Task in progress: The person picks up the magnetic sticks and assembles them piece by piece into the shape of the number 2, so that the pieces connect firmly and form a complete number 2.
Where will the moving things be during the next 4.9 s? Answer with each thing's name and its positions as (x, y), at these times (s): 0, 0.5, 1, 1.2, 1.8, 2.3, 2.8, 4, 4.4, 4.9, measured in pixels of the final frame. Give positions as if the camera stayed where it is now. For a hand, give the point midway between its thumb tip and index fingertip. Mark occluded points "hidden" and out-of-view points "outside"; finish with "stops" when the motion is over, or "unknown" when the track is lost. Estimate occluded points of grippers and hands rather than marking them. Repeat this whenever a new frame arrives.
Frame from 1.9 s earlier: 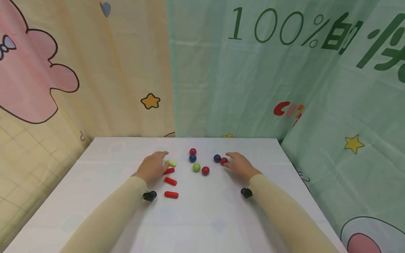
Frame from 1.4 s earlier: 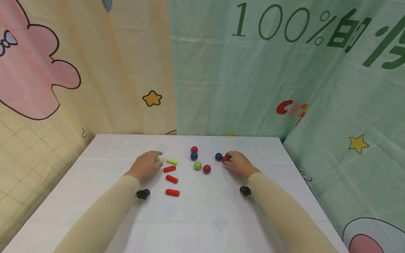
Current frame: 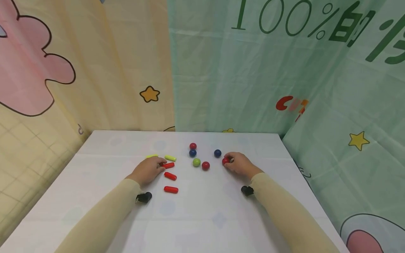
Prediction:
red magnetic stick: (168, 166) (168, 166) (168, 164) (171, 163) (189, 166) (203, 171) (206, 171) (208, 170) (208, 170) (213, 169)
red magnetic ball: (225, 162) (226, 162) (225, 163) (225, 164) (224, 165) (223, 166) (220, 169) (217, 169) (218, 169) (223, 168)
left hand: (163, 168) (163, 168) (163, 166) (166, 166) (186, 169) (199, 173) (203, 172) (203, 171) (204, 171) (203, 168)
right hand: (224, 162) (223, 162) (223, 164) (223, 165) (222, 167) (221, 167) (217, 170) (214, 171) (215, 171) (220, 170)

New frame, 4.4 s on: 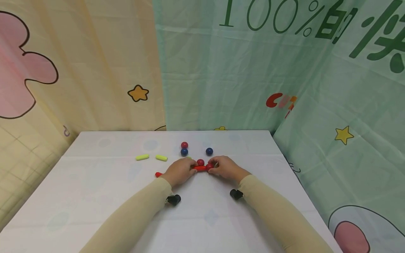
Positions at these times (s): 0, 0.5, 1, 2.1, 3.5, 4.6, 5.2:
red magnetic stick: (200, 169) (205, 168) (210, 166) (209, 164) (206, 161) stops
red magnetic ball: (209, 167) (214, 166) (219, 166) (218, 164) (215, 160) stops
left hand: (196, 170) (194, 167) (198, 165) (199, 165) (196, 161) (161, 153) (161, 159)
right hand: (207, 169) (212, 169) (217, 167) (216, 166) (212, 161) stops

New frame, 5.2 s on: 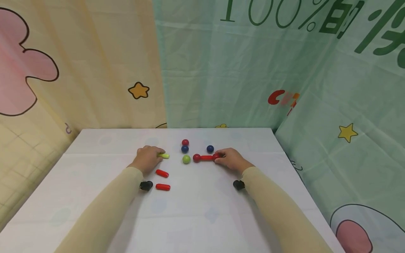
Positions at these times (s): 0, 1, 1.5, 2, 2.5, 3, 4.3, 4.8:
lime green magnetic stick: (163, 155) (166, 154) (178, 156) (192, 161) (204, 165) (213, 166) stops
left hand: (161, 157) (164, 157) (176, 159) (191, 163) (203, 166) (212, 166) stops

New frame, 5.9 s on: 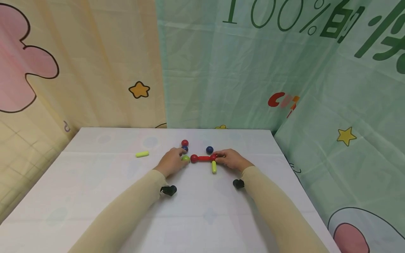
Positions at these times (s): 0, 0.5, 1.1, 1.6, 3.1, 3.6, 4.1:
lime green magnetic ball: (185, 160) (185, 160) (185, 159) (184, 161) (212, 173) (214, 174) (216, 174)
left hand: (186, 158) (185, 160) (184, 160) (184, 162) (212, 176) stops

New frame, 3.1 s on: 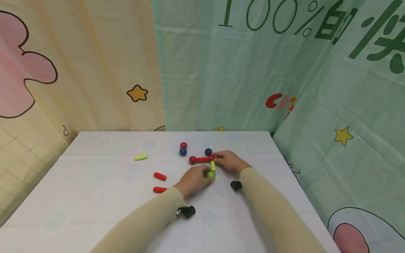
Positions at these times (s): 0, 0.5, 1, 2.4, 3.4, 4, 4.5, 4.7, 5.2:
left hand: (210, 178) (212, 178) (213, 178) (212, 178) (189, 164) (155, 153) (143, 156) (140, 156) (137, 158)

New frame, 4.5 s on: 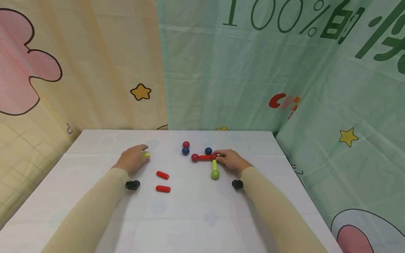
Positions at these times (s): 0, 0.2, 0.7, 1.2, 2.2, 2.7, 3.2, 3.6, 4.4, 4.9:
lime green magnetic stick: (145, 155) (145, 155) (143, 156) (143, 156) (143, 155) (146, 154) (159, 154) (170, 159) (191, 166) (199, 170)
left hand: (146, 155) (143, 155) (140, 156) (139, 157) (140, 156) (142, 156) (155, 156) (167, 160) (189, 168) (197, 172)

